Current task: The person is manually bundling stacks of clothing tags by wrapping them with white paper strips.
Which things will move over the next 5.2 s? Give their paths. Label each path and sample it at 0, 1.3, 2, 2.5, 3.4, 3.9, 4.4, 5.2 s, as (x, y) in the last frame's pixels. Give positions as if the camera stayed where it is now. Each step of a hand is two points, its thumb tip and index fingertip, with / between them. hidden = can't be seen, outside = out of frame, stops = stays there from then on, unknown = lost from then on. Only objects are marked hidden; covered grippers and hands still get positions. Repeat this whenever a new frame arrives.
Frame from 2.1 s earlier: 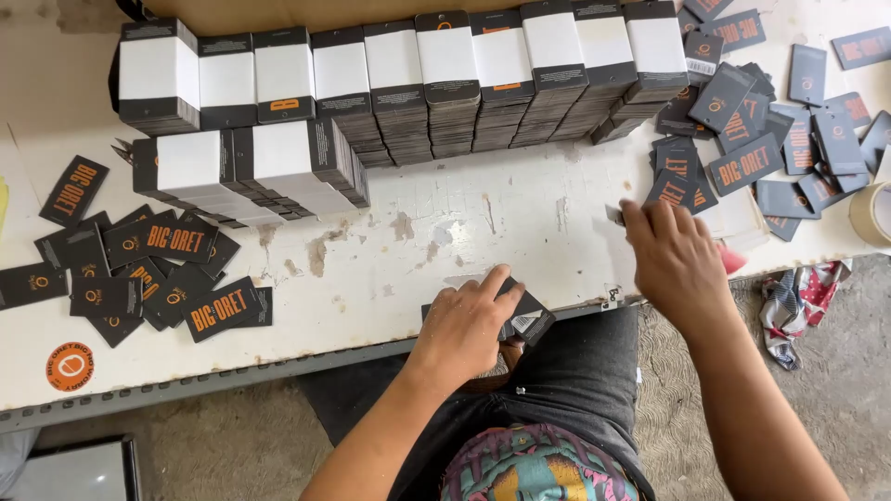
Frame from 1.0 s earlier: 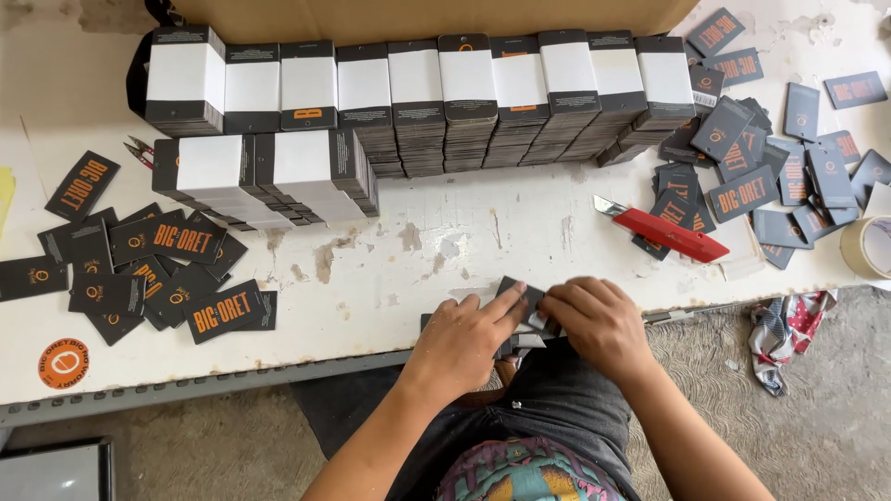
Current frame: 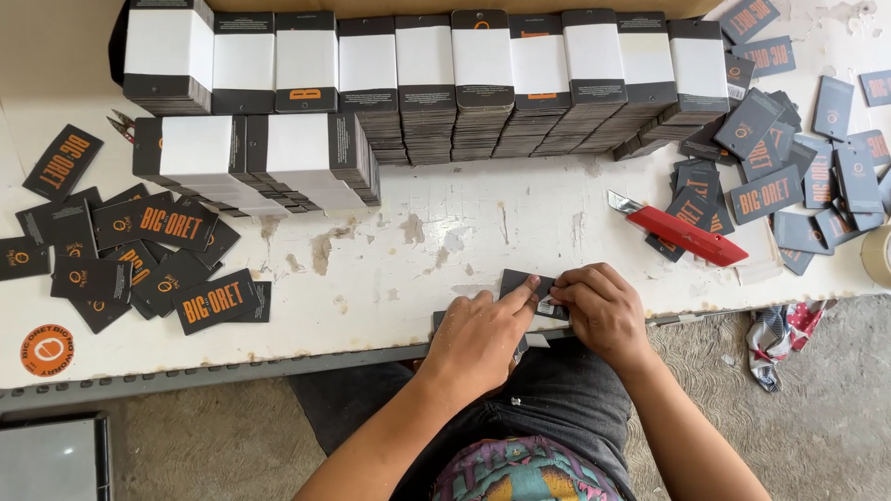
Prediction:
small white paper scrap: (548, 305) (553, 307) (558, 316) (562, 319) (569, 313) (659, 334) (644, 333) hidden
left hand: (492, 344)/(519, 318) (498, 346)/(532, 299) stops
right hand: (562, 286)/(557, 299) (571, 304)/(568, 318) (568, 316)/(578, 329) (572, 319)/(580, 331) (576, 306)/(587, 312) (675, 333)/(663, 347) (650, 339)/(647, 346) (655, 325)/(653, 333)

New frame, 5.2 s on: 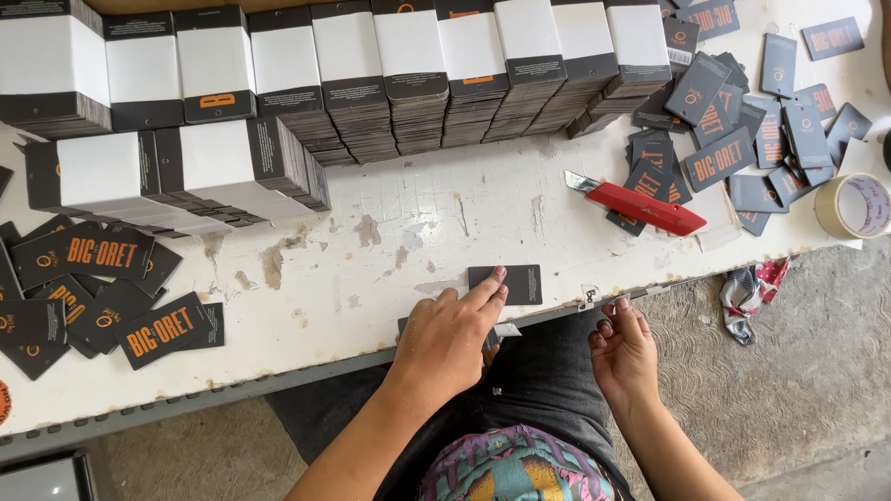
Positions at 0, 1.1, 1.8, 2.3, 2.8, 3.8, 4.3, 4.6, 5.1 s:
stack of black clothing tags: (447, 337) (436, 324) (428, 390) (440, 396) (450, 325) (430, 310) (449, 296) (454, 283) (457, 285)
black tag with small orange logo: (504, 285) (494, 278) (456, 340) hidden hidden hidden hidden hidden hidden
left hand: (460, 344)/(499, 293) (457, 347)/(464, 260) (399, 395)/(417, 309) (453, 372)/(442, 320) (475, 336)/(457, 241) (465, 297)/(458, 248) (473, 335)/(453, 234) (482, 332)/(479, 273) (484, 325)/(472, 274)
right hand: (624, 302)/(622, 310) (506, 331)/(505, 288) (461, 391)/(464, 367) (447, 490)/(457, 397) (429, 372)/(475, 331) (413, 373)/(462, 313) (433, 343)/(467, 232) (427, 340)/(465, 226) (437, 358)/(472, 212)

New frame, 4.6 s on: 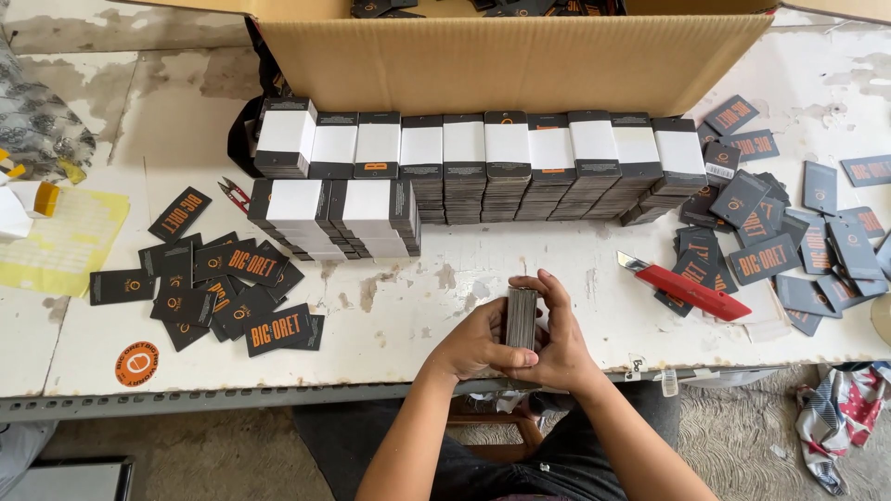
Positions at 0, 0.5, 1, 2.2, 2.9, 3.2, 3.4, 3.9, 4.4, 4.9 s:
stack of black clothing tags: (521, 320) (522, 323) (521, 338) (511, 332) (514, 326) (494, 318) (513, 320) (507, 324) stops
left hand: (541, 362)/(541, 317) (542, 358)/(535, 318) (532, 335)/(536, 305) (525, 344)/(526, 321) (523, 340)/(523, 328) (519, 316)/(516, 305) (526, 325)/(524, 315) (515, 330)/(513, 307) (511, 317)/(513, 295) (510, 323)/(499, 314)
right hand: (491, 368)/(536, 274) (496, 387)/(542, 265) (501, 381)/(535, 274) (536, 378)/(555, 249) (516, 369)/(549, 256) (565, 290)/(585, 244) (529, 342)/(553, 271) (557, 308)/(574, 274) (567, 283)/(581, 247) (547, 296)/(573, 248)

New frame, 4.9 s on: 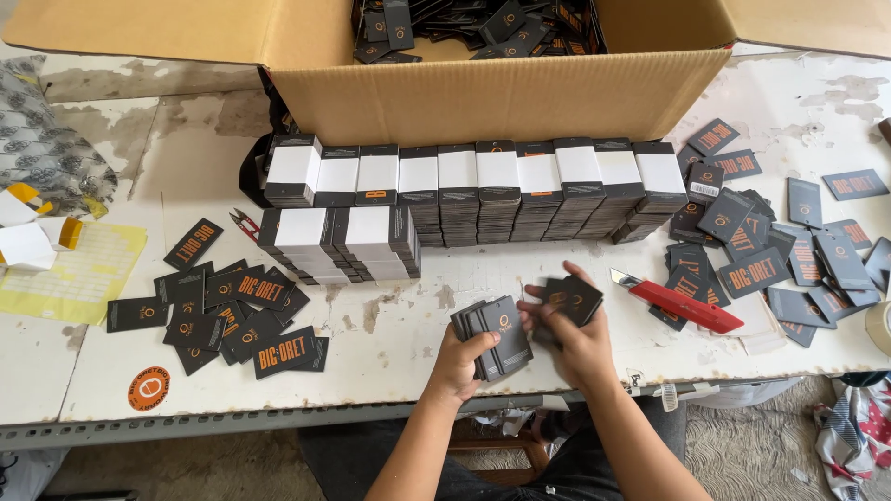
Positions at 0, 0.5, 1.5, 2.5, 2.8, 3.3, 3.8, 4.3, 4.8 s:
stack of black clothing tags: (497, 337) (508, 334) (508, 334) (519, 333) (526, 323) (527, 326) (525, 327) (542, 321) (531, 323)
left hand: (506, 336)/(495, 328) (513, 340)/(509, 329) (515, 327)/(514, 321) (514, 332)/(518, 328) (508, 324)/(515, 318) (497, 329)/(504, 323) (507, 321)/(507, 317) (518, 328)/(521, 315) (497, 327)/(503, 320)
right hand: (541, 310)/(564, 264) (527, 329)/(554, 268) (516, 375)/(563, 272) (516, 381)/(541, 297) (537, 321)/(561, 271) (520, 344)/(558, 267) (517, 367)/(566, 262) (546, 320)/(580, 268) (517, 346)/(555, 268)

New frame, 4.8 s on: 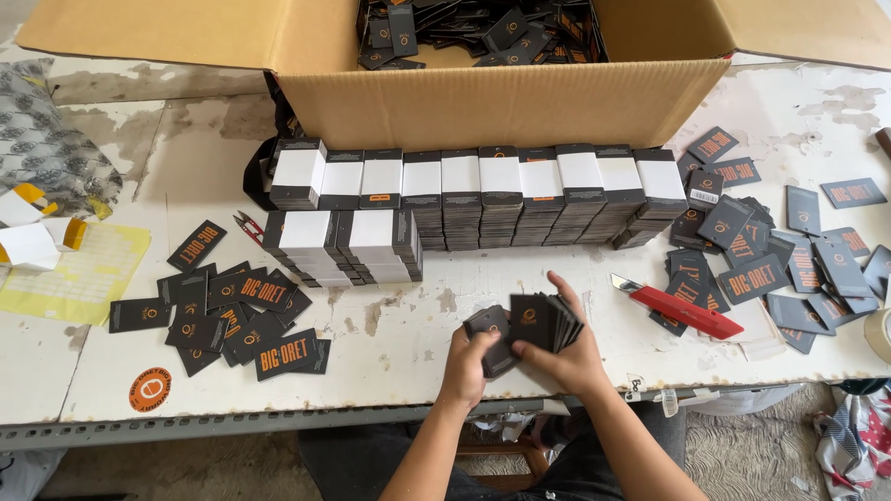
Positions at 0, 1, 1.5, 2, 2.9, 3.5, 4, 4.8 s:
stack of black clothing tags: (532, 327) (558, 321) (577, 314) (560, 323) (568, 321) (556, 328) (571, 319) (613, 318)
black tag with orange BIG ORET lettering: hidden hidden hidden hidden (494, 344) (485, 337) (507, 316) (662, 262)
left hand: (499, 330)/(504, 324) (511, 327)/(517, 321) (499, 320)/(512, 310) (491, 319)/(509, 306) (484, 320)/(492, 305) (472, 313)/(480, 291) (517, 305)/(508, 296) (522, 311)/(527, 296)
right hand: (518, 349)/(557, 273) (527, 353)/(568, 282) (554, 318)/(587, 271) (527, 337)/(563, 272) (535, 330)/(563, 275) (522, 344)/(553, 276) (540, 324)/(561, 284) (592, 329)/(633, 291)

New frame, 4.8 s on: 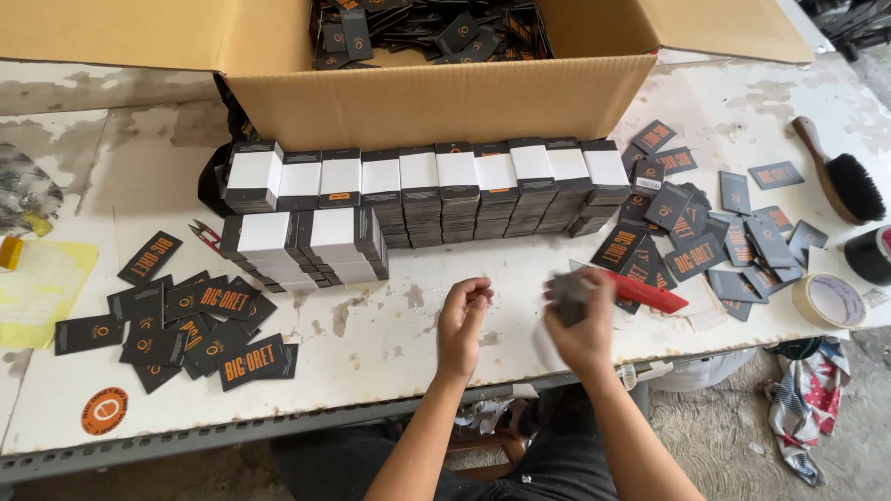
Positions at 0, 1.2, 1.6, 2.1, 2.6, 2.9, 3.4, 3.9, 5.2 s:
stack of black clothing tags: (571, 298) (508, 333) (484, 330) stops
left hand: (484, 297)/(489, 282) (474, 316)/(490, 307) (460, 310)/(465, 297) (454, 312)/(467, 297) (459, 312)/(475, 297) (461, 309)/(474, 302) (462, 308)/(477, 301) stops
right hand: (552, 310)/(587, 271) (498, 351)/(530, 294) (478, 355)/(509, 295) (487, 353)/(500, 316) (486, 352)/(497, 315) (493, 357)/(521, 315) (513, 341)/(519, 332) (513, 344)/(518, 331) (692, 256)/(696, 249)

